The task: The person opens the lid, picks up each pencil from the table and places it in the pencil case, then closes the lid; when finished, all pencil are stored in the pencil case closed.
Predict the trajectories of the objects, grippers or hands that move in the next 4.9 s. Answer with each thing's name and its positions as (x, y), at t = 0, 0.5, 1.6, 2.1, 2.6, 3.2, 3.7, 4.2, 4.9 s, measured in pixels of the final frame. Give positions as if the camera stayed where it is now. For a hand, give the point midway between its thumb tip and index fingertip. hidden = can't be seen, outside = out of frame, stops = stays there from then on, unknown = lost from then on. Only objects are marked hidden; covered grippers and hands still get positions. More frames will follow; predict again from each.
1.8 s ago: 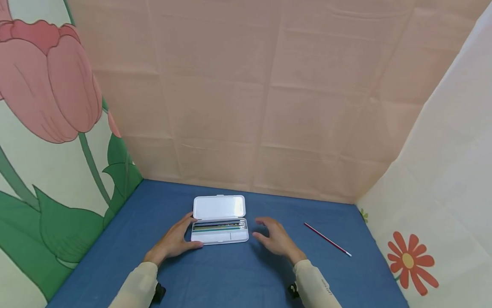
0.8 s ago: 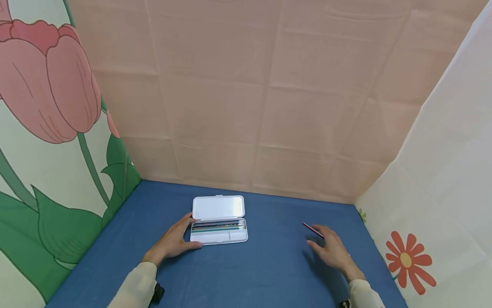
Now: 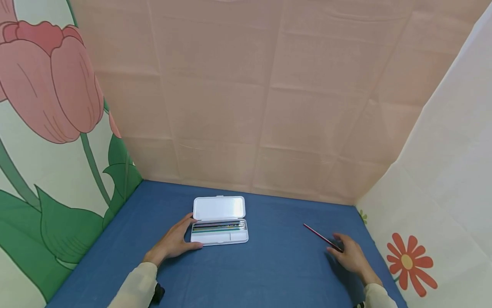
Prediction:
red pencil: (327, 240) (327, 242) (319, 239) (300, 232) (278, 231) (247, 224) (224, 222) (218, 223) (217, 224)
right hand: (326, 241) (326, 246) (322, 246) (305, 238) (282, 234) (252, 226) (235, 223) (227, 224) (223, 225)

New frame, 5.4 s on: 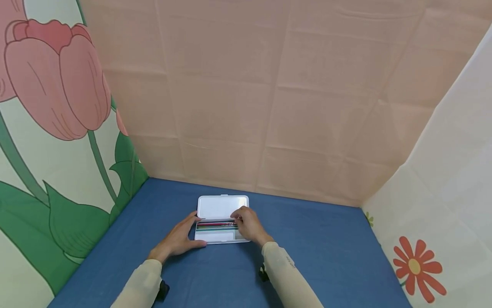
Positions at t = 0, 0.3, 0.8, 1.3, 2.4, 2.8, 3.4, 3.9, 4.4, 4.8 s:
left hand: (202, 231) (201, 231) (201, 231) (201, 230) (201, 221) (204, 226) (208, 229) stops
right hand: (230, 219) (238, 213) (246, 208) (244, 207) (243, 209) (241, 221) (236, 229) stops

